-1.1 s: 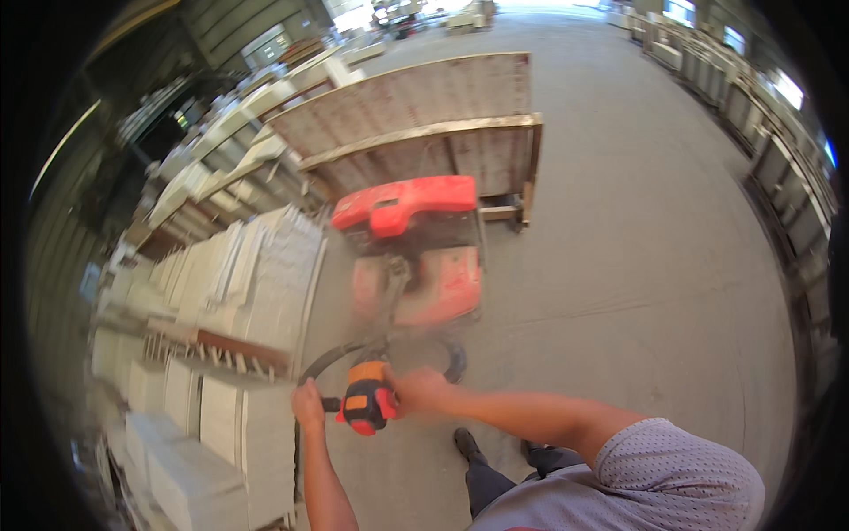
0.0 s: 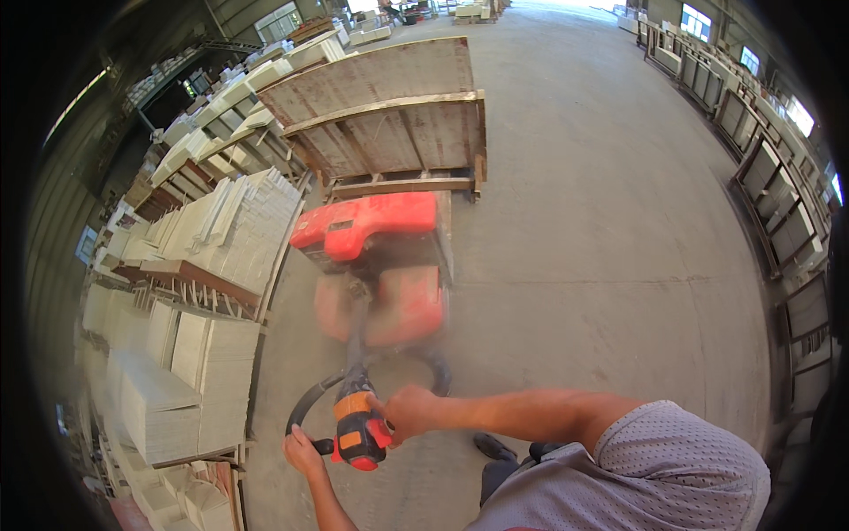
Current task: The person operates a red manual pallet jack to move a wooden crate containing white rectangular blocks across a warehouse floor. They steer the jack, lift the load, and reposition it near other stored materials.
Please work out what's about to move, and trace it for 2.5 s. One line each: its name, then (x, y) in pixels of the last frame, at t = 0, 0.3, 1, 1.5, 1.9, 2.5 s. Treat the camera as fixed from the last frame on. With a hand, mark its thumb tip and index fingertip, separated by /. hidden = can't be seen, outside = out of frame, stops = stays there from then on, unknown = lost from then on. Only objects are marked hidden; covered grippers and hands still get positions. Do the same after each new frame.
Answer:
red pallet jack: (375, 259) (428, 276) (565, 353) (627, 370) (678, 353) (735, 292)
left hand: (293, 426)/(306, 443) (341, 470)/(355, 483) outside (627, 528)/outside (649, 506)/(630, 519) (758, 361)/(759, 379)
right hand: (398, 445)/(372, 394) (471, 471)/(434, 424) (619, 488)/(583, 467) (665, 475)/(633, 468) (727, 416)/(729, 401) (758, 321)/(752, 319)

